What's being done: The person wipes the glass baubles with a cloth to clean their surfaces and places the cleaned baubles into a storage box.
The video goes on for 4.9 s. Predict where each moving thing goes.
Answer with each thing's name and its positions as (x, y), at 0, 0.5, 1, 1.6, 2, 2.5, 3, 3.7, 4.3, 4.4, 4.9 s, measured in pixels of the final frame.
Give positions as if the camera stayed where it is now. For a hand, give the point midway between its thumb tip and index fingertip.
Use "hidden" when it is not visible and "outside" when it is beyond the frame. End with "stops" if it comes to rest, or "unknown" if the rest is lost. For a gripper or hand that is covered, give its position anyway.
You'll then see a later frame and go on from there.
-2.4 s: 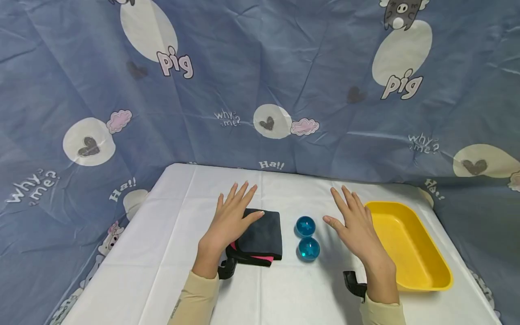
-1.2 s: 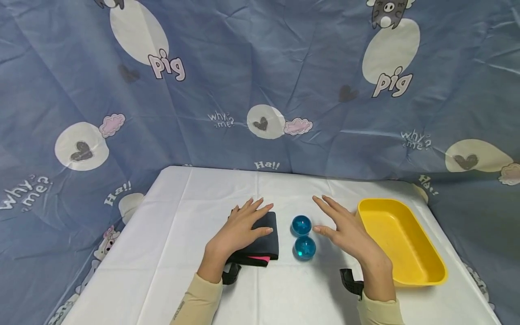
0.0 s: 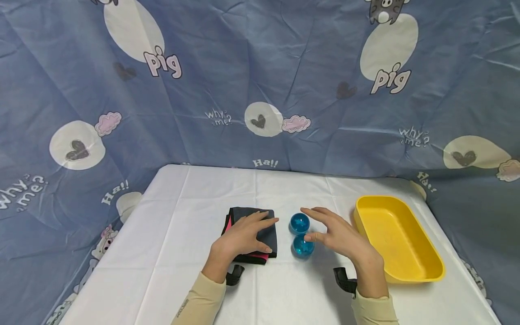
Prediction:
dark grey and pink cloth: (263, 235) (263, 235) (263, 235) (263, 235) (263, 235) (251, 211) (253, 211) (252, 210) (252, 207) (253, 206) (255, 214)
left hand: (270, 235) (269, 240) (268, 245) (267, 251) (266, 250) (265, 247) (264, 242) (262, 237) (260, 232) (260, 230) (257, 219)
right hand: (296, 223) (295, 227) (294, 232) (292, 239) (291, 244) (289, 247) (289, 248) (288, 249) (288, 245) (288, 244) (288, 239)

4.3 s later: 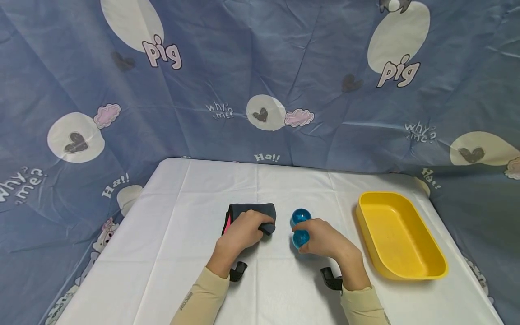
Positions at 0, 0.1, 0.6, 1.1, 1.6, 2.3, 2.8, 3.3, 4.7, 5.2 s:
dark grey and pink cloth: (256, 210) (257, 209) (259, 217) (262, 217) (264, 214) (272, 217) (274, 217) (280, 219) stops
blue glass bauble: (303, 239) (303, 238) (304, 234) (305, 230) (304, 223) (304, 214) (302, 212) (298, 213) stops
left hand: (261, 227) (261, 226) (258, 215) (260, 211) (259, 207) (262, 202) (264, 201) (268, 202) (278, 206) (279, 206)
right hand: (289, 241) (289, 240) (289, 236) (291, 233) (290, 224) (291, 215) (290, 213) (286, 215) stops

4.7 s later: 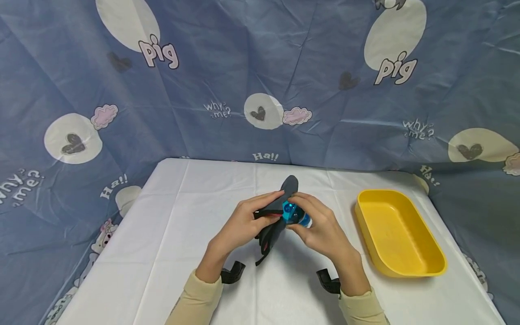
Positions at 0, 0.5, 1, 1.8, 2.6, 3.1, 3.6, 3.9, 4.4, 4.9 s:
right hand: (281, 213) (282, 211) (285, 211) (286, 205) (287, 202) (287, 201) (286, 202) (286, 202) (285, 203) (283, 205)

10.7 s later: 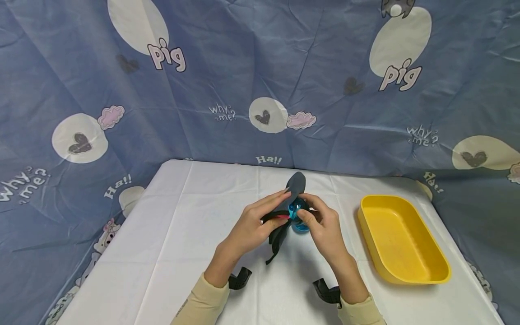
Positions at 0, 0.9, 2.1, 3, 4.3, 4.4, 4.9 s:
right hand: (292, 203) (292, 203) (286, 210) stops

